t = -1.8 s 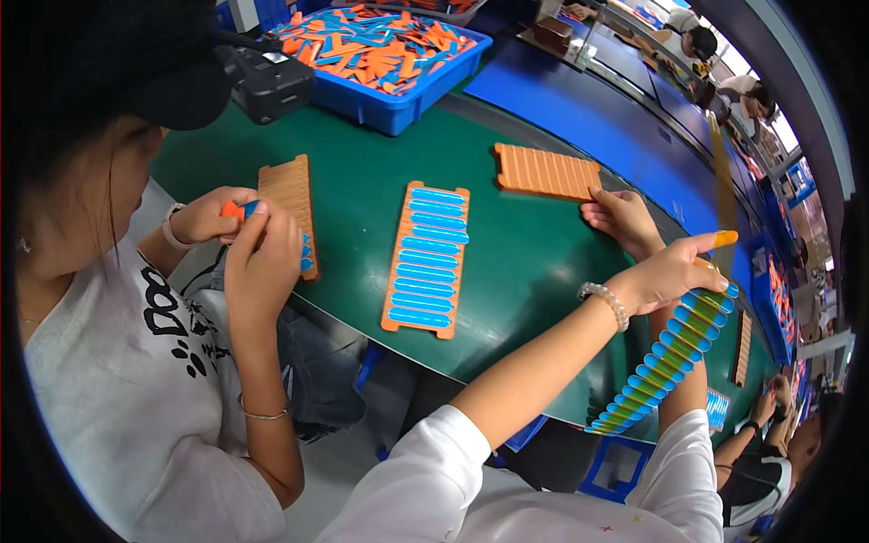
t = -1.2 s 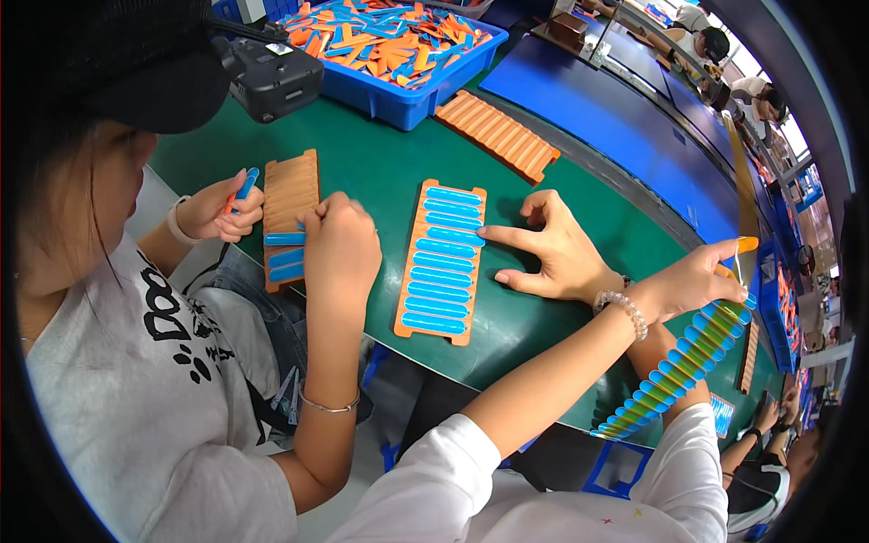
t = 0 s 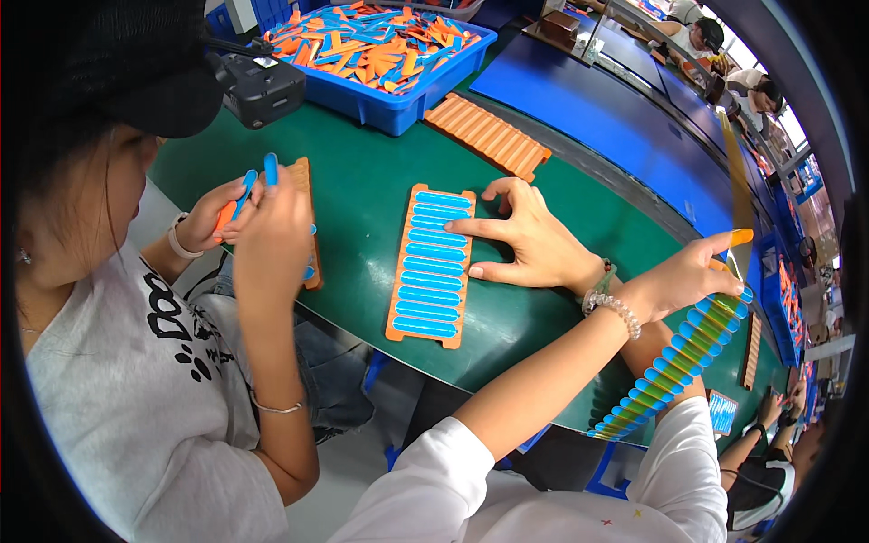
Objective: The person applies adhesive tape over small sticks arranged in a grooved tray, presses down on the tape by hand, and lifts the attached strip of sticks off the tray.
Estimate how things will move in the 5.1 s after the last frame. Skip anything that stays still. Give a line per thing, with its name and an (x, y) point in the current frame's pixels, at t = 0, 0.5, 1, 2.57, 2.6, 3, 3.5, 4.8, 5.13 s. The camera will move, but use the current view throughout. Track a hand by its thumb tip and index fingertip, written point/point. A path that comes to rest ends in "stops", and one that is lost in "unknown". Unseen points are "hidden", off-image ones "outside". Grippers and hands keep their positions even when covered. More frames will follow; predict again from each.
yellow tape strip with blue sticks: (679, 364) (679, 360) (679, 348) (627, 447) (622, 452) (595, 459) (602, 440) (642, 391) (642, 377)
orange grooved tray: (432, 265) (432, 265) (466, 277) (618, 318) (623, 324) (645, 378) stops
left hand: (739, 288)/(747, 237) (743, 286)/(750, 234) (735, 255)/(740, 213) (658, 263)/(626, 263) (661, 266)/(629, 268) (677, 310)/(656, 311) (665, 358)/(694, 296) (674, 344)/(706, 281) (674, 346)/(700, 281)
right hand: (474, 275)/(456, 229) (482, 213)/(435, 194) (474, 223)/(437, 220) (645, 430)/(629, 423) (634, 439)/(619, 432) (602, 451)/(586, 447) (594, 450)/(605, 434) (598, 446)/(621, 428) (630, 400)/(636, 399)

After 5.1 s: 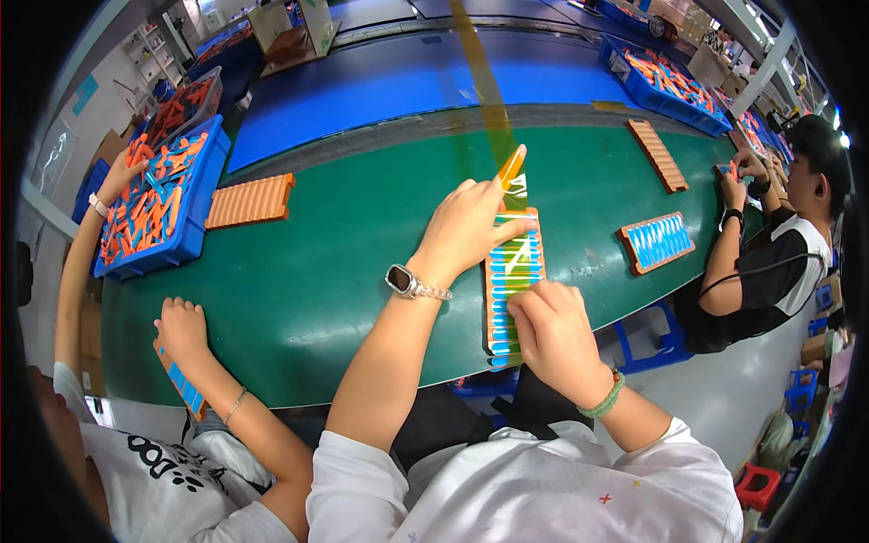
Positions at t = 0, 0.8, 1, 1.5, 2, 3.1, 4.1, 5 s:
yellow tape strip with blue sticks: (512, 282) (515, 295) (518, 289) (521, 283) (543, 270) (519, 287) (529, 271) (543, 374)
orange grooved tray: (515, 280) (515, 280) (515, 280) (515, 280) (457, 253) (329, 262) stops
orange grooved tray: (657, 242) (657, 242) (657, 242) (657, 242) (657, 242) (653, 243) (536, 268) (536, 268)
left hand: (532, 227)/(511, 150) (514, 199)/(512, 183) (519, 215)/(514, 188) (528, 219)/(534, 182) (561, 181)/(569, 152) (533, 215)/(536, 191) (521, 163)/(549, 175) (533, 226)/(521, 191)
right hand: (514, 312)/(517, 309) (516, 219)/(513, 217) (537, 221)/(534, 217) (559, 226)/(557, 205) (554, 228)/(533, 224) (674, 269)/(693, 216) (579, 229)/(566, 216) (542, 373)/(541, 385)

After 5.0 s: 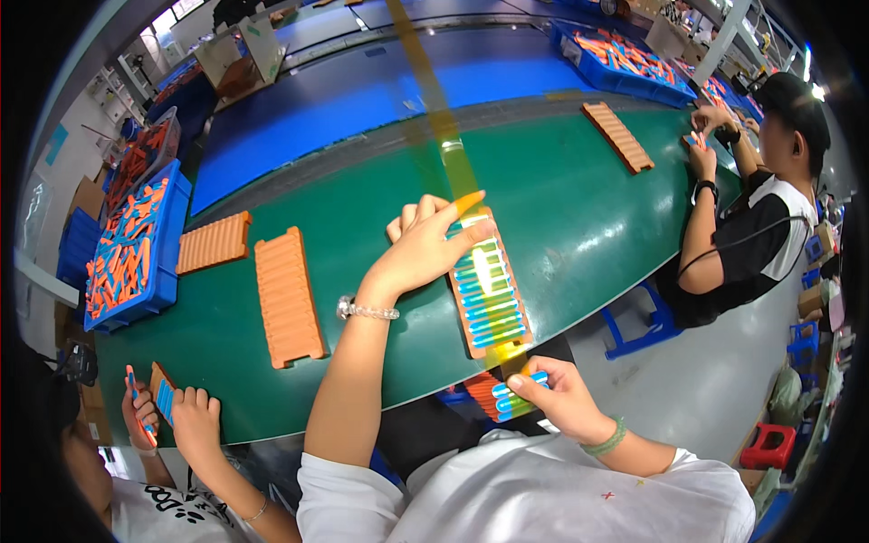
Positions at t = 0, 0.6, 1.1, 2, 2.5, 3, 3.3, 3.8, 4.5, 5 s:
yellow tape strip with blue sticks: (513, 380) (493, 320) (491, 310) (487, 290) (482, 301) (487, 296) (487, 295) (487, 285) (459, 284) (466, 288)
orange grooved tray: (487, 282) (487, 282) (487, 282) (487, 282) (487, 282) (487, 282) (487, 282) (487, 282) (502, 276) (579, 157)
left hand: (484, 233)/(470, 197) (481, 231)/(452, 156) (483, 233)/(454, 158) (488, 234)/(461, 162) (488, 219)/(472, 188) (452, 207)/(448, 182) (453, 206)/(449, 181) (457, 211)/(446, 175) (448, 199)/(441, 141) (458, 202)/(449, 150)
right hand: (512, 380)/(514, 390) (501, 361)/(498, 345) (504, 356)/(499, 341) (503, 351)/(504, 340) (483, 270)/(480, 267) (466, 225)/(460, 218) (469, 227)/(463, 218) (500, 210)/(499, 208) (465, 277)/(451, 252) (579, 136)/(588, 128)

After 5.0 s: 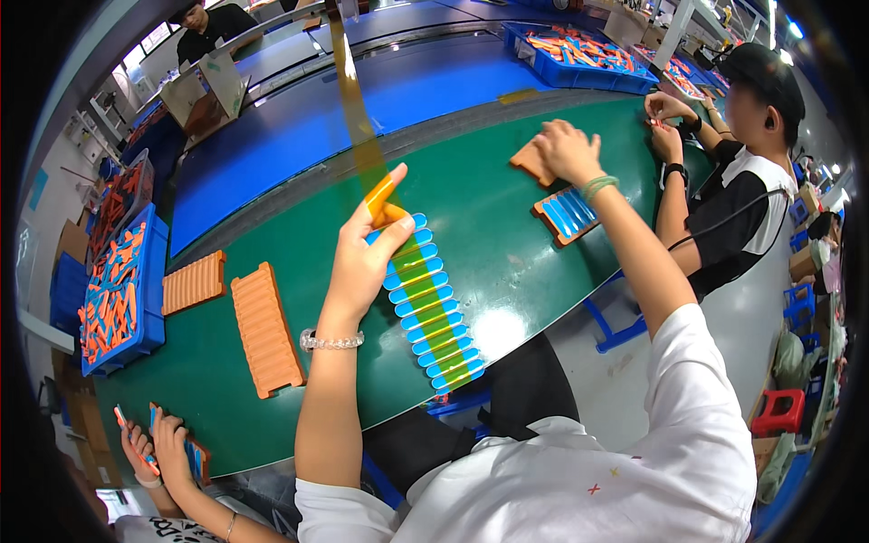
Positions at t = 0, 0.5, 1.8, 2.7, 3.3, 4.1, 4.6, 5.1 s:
yellow tape strip with blue sticks: (429, 304) (439, 304) (462, 370) (457, 392) (465, 388) (448, 338) (449, 335) (442, 317)
orange grooved tray: (540, 159) (580, 139) stops
orange grooved tray: (568, 213) (572, 212) (420, 297) (441, 310) stops
left hand: (413, 222)/(400, 170) (420, 218)/(416, 181) (372, 214)/(371, 215) (408, 275)/(395, 214) (410, 281)/(406, 222) (436, 274)/(409, 197) unknown
right hand: (539, 137)/(549, 127) (599, 238)/(552, 175) (463, 361)/(452, 365) (462, 390)/(451, 397) (472, 387)/(461, 390) (463, 403)/(455, 372) stops

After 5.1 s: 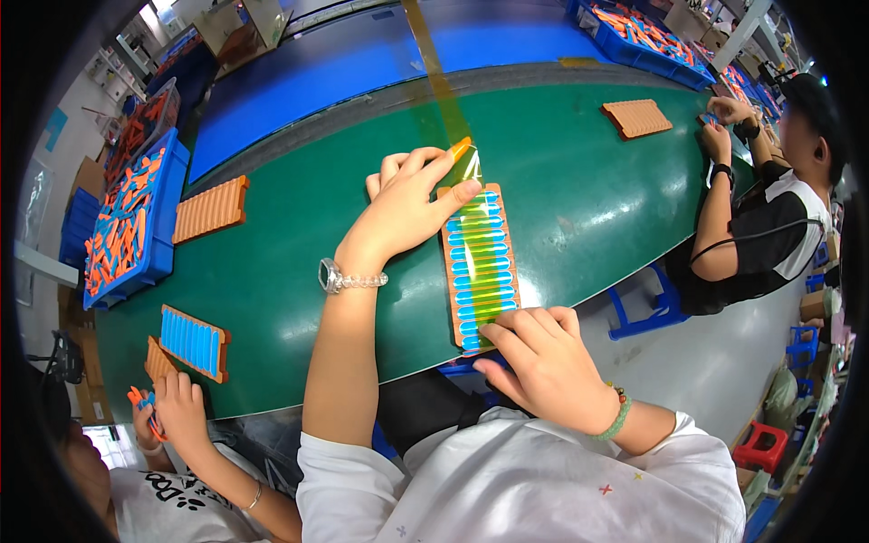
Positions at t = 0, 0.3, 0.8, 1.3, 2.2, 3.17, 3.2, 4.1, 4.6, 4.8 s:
yellow tape strip with blue sticks: (482, 274) (479, 269) (477, 275) (481, 276) (483, 269) (474, 258) (478, 258) (494, 258) (497, 257) (526, 257)
orange grooved tray: (481, 266) (481, 266) (481, 266) (481, 266) (481, 266) (499, 259) (500, 259) (636, 164) (653, 163) (653, 163)
left hand: (475, 192)/(453, 157) (479, 198)/(457, 167) (466, 189)/(457, 170) (455, 186)/(455, 175) (480, 204)/(456, 171) (459, 160)/(456, 123) (461, 162)/(458, 124) (473, 158)/(489, 145) (478, 159)/(478, 144) (507, 171)/(485, 160)
right hand: (487, 365)/(488, 334) (490, 323)/(489, 317) (484, 253)/(483, 251) (471, 198)/(466, 193) (518, 213)/(514, 202) (497, 229)/(491, 203) (493, 237)/(484, 211) (639, 140)/(666, 138) (483, 157)/(468, 164) (513, 156)/(508, 169)

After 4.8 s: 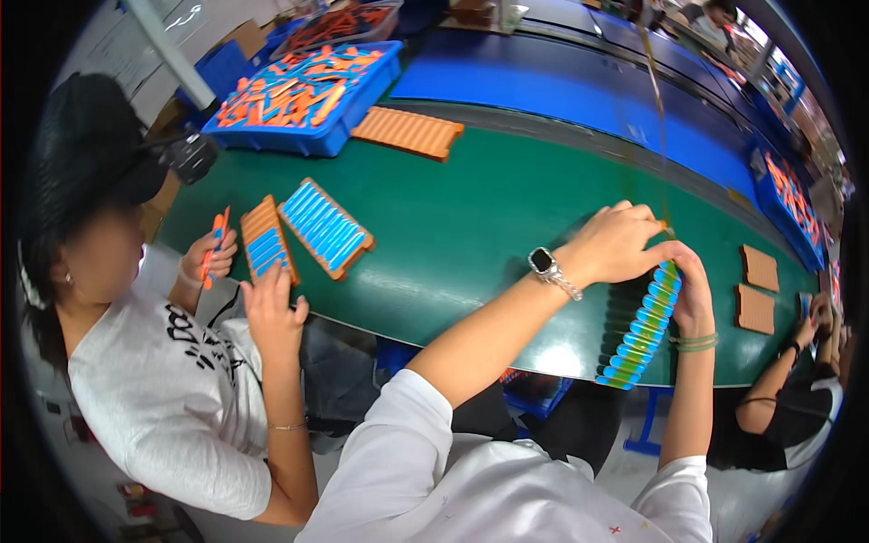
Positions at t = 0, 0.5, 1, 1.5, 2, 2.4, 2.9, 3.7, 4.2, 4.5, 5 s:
yellow tape strip with blue sticks: (645, 326) (647, 315) (644, 315) (645, 315) (636, 313) (654, 352) (605, 425) (599, 422) (600, 420) (595, 420) (606, 414)
orange grooved tray: (324, 227) (324, 227) (324, 229) (329, 231) (487, 265) (607, 306) (641, 315) (627, 316) stops
left hand: (674, 254)/(655, 236) (433, 265)/(412, 226) (365, 282)/(327, 252) (344, 279)/(312, 246) (469, 336)/(462, 291) (564, 364)/(585, 319) (592, 324)/(625, 294) (627, 250)/(624, 221) (623, 264)/(630, 233) (639, 251)/(646, 228) (649, 250)/(660, 198)
right hand: (675, 245)/(665, 252) (675, 243)/(663, 243) (673, 244)/(662, 244) (673, 242)/(660, 245) (662, 243)/(649, 247) (676, 316)/(662, 317) (607, 417)/(595, 417) (605, 414)/(589, 409) (603, 409)/(594, 412) (602, 411)/(586, 409) (598, 413)/(607, 409)

